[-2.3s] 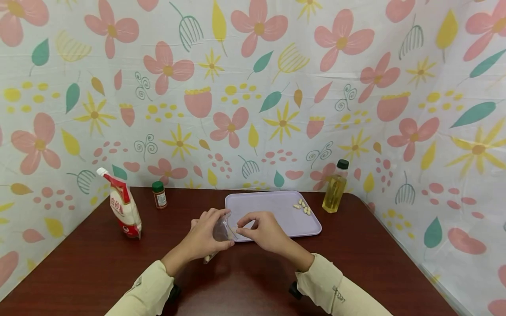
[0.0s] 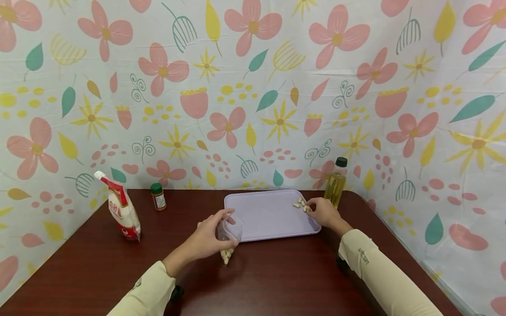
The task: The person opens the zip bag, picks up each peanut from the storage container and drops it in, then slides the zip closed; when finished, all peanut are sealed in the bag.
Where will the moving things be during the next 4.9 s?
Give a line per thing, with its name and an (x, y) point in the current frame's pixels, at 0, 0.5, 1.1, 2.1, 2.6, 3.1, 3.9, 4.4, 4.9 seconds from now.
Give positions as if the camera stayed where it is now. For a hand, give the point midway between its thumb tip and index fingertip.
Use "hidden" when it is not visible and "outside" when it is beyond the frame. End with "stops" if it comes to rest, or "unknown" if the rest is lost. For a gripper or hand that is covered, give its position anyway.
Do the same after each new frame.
clear zip bag: (229, 239) (233, 239) (242, 242) (241, 242) (240, 241) (240, 240) (238, 240) (235, 239) (221, 235)
peanut in shell: (308, 210) (308, 211) (308, 214) (311, 221) (293, 225) (277, 227) (254, 229) hidden hidden
left hand: (245, 226) (251, 229) (261, 236) (259, 236) (258, 236) (258, 235) (256, 230) (252, 228) (233, 218)
right hand: (315, 209) (315, 214) (315, 216) (319, 222) (300, 223) (284, 226) (261, 229) (258, 228) (265, 223)

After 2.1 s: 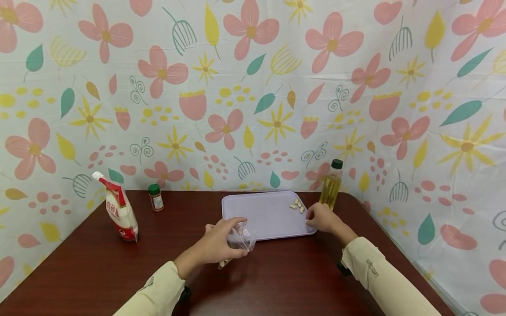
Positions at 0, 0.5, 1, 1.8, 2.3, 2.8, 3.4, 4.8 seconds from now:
clear zip bag: (238, 242) (238, 241) (237, 240) (236, 240) (232, 239) (219, 235) (216, 236) (229, 236)
peanut in shell: (308, 221) (289, 225) (274, 225) (251, 228) hidden hidden hidden hidden
left hand: (256, 236) (255, 236) (255, 235) (253, 230) (250, 228) (231, 218) (231, 220) (250, 225)
right hand: (315, 223) (297, 223) (281, 226) (258, 228) (256, 228) (262, 223) (284, 217) (308, 209)

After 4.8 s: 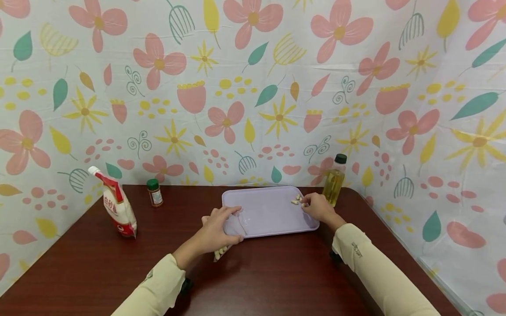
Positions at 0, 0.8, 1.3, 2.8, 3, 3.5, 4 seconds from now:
peanut in shell: (303, 205) (302, 205) (301, 209) (271, 221) (272, 248) stops
right hand: (310, 205) (310, 207) (309, 212) (278, 220) (274, 223) (279, 240) (281, 251)

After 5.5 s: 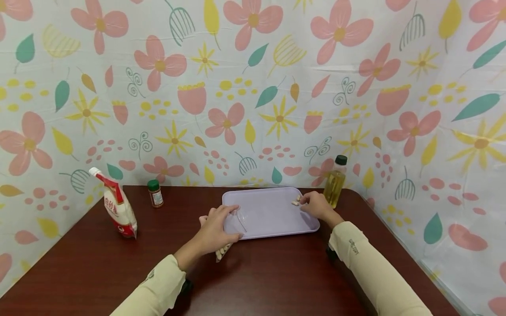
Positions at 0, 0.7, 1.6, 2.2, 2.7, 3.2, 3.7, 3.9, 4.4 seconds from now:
peanut in shell: (295, 203) (294, 203) (288, 205) (283, 203) (267, 214) hidden hidden hidden hidden
right hand: (308, 206) (302, 206) (296, 206) (292, 206) (275, 217) (258, 220) (277, 209) (286, 206) (305, 202)

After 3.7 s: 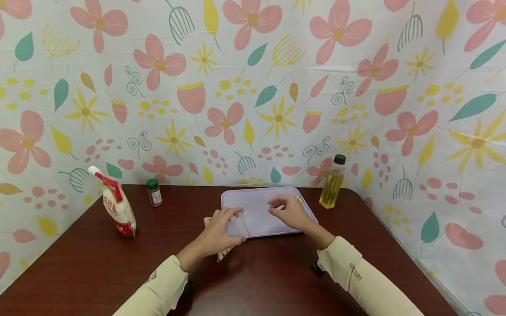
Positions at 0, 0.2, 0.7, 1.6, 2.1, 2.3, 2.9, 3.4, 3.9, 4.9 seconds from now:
peanut in shell: hidden hidden hidden (300, 200) (297, 203) (298, 204) (295, 208) (283, 209) (266, 215) hidden
right hand: (276, 208) (285, 205) (304, 202) (307, 201) (307, 205) (306, 206) (303, 210) (292, 210) (276, 217) (296, 201)

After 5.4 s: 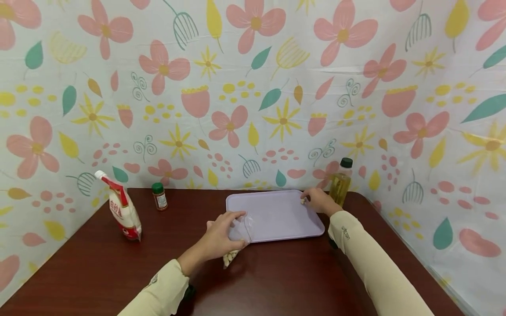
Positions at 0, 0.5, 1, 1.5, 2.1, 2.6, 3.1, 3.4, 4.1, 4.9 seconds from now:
clear zip bag: (236, 238) (236, 237) (238, 238) (237, 238) (238, 236) (240, 235) (246, 245) (250, 246) (254, 246) (256, 247)
peanut in shell: (303, 200) (301, 204) (281, 211) hidden hidden hidden hidden hidden hidden hidden
right hand: (311, 201) (308, 206) (287, 214) (263, 217) (263, 223) (258, 230) (268, 231) (272, 231) (276, 230) (274, 226)

